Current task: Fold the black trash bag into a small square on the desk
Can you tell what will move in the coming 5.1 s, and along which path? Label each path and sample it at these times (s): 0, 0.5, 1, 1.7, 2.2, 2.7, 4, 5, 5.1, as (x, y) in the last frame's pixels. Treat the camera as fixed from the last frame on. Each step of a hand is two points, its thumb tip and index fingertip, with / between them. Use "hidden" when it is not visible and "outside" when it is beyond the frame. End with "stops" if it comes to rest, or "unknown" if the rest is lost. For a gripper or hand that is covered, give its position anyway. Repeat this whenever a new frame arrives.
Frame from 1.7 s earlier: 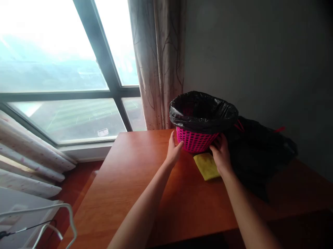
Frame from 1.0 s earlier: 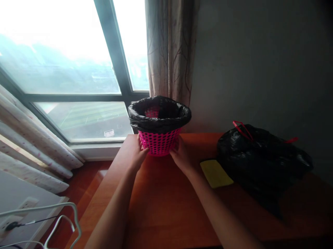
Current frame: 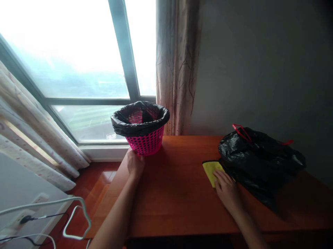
yellow cloth with dark edge: (214, 173) (168, 181) (161, 188) (119, 179) (124, 171) (129, 171) stops
black trash bag with red drawstring: (260, 163) (260, 163) (260, 163) (260, 163) (255, 161) hidden (207, 167) (213, 175) (214, 175)
left hand: (140, 155)/(138, 152) (169, 181)/(169, 173) (176, 191)/(173, 175) (136, 179)/(139, 166) (143, 170)/(142, 160) (161, 177)/(164, 166) (222, 182)/(218, 176) (192, 187)/(197, 182) (198, 192)/(205, 185)
right hand: (216, 180)/(211, 174) (174, 189)/(175, 173) (187, 197)/(188, 183) (194, 194)/(193, 181) (269, 150)/(266, 142) unknown

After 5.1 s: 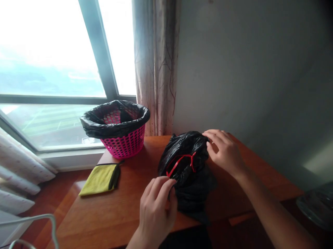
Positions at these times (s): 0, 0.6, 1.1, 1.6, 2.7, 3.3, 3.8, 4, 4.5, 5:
black trash bag with red drawstring: (187, 173) (191, 173) (189, 172) (191, 172) (187, 171) (193, 176) (196, 176) (189, 169) (194, 170) (191, 171)
left hand: (172, 191)/(178, 183) (181, 176)/(187, 174) (174, 187)/(180, 183) (188, 181)/(193, 182) (172, 195)/(183, 196) (178, 155)/(178, 148) (184, 160)/(189, 160) (228, 211)/(229, 214) (194, 171)/(193, 168) (152, 158)/(156, 142)
right hand: (210, 144)/(200, 136) (208, 143)/(202, 144) (206, 147)/(199, 142) (210, 136)/(205, 136) (195, 167)/(195, 159) (209, 166)/(204, 168) (205, 167)/(199, 168) (201, 167)/(199, 168) (206, 172)/(193, 167) (229, 167)/(222, 152)

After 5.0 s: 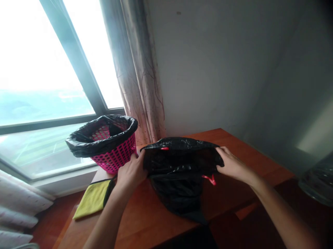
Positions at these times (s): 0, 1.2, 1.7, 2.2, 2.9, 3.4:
black trash bag with red drawstring: (181, 174) (182, 185) (179, 181) (181, 182) (187, 172) (188, 177)
left hand: (142, 168)/(145, 152) (170, 196)/(174, 187) (188, 209)/(185, 205) (180, 217)/(179, 216) (178, 199)/(177, 196) (173, 174)/(174, 162)
right hand: (219, 163)/(211, 150) (204, 209)/(200, 213) unknown

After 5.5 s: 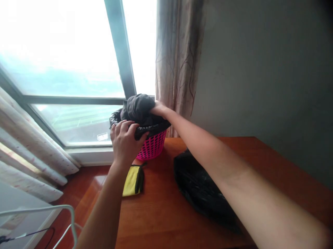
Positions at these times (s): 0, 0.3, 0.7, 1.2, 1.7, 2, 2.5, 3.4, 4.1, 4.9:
black trash bag with red drawstring: (204, 188) (204, 188) (204, 188) (204, 188) (204, 188) (210, 182) (228, 180) (226, 178) (222, 177) (201, 150)
left hand: (147, 132)/(141, 126) (147, 132)/(140, 128) (147, 133)/(143, 125) (157, 147)/(157, 138) (177, 164)/(172, 159) (184, 171)/(179, 168) (193, 169)/(190, 166) (216, 217)/(216, 208) (226, 226)/(225, 226) (220, 204)/(217, 205)

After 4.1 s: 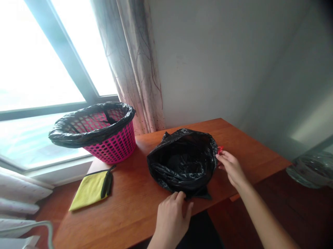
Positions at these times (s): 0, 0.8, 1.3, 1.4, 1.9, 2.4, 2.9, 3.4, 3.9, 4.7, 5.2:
black trash bag with red drawstring: (183, 163) (163, 143) (166, 143) (165, 143) (170, 142) (178, 151) (183, 167) (186, 176) stops
left hand: (186, 203)/(186, 204) (177, 187)/(177, 188) (177, 186)/(176, 187) (178, 186)/(177, 187) (139, 176)/(139, 176) (133, 185)/(133, 182) (137, 200)/(134, 194) unknown
right hand: (215, 154)/(216, 153) (188, 169)/(185, 156) (205, 171)/(199, 185) (201, 172)/(197, 186) (225, 152)/(225, 155) (245, 164)/(246, 166) (254, 186)/(252, 189) (229, 147)/(229, 149) (198, 131)/(198, 133) (207, 131)/(207, 129) (216, 131)/(215, 131)

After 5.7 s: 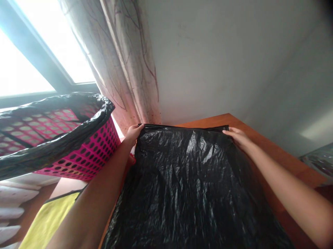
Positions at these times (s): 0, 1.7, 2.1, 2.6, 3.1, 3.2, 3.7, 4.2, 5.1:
black trash bag with red drawstring: (187, 190) (178, 169) (179, 174) (182, 177) (187, 176) (187, 176) (189, 178) (190, 182) (187, 181)
left hand: (148, 124)/(146, 129) outside unknown
right hand: (221, 132)/(221, 130) (240, 141)/(240, 143) (242, 135)/(242, 137) (244, 134)/(244, 137) (241, 143)/(235, 137) (235, 147)/(231, 141) (229, 150)/(229, 142) (216, 145)/(213, 137) (166, 117)/(166, 117)

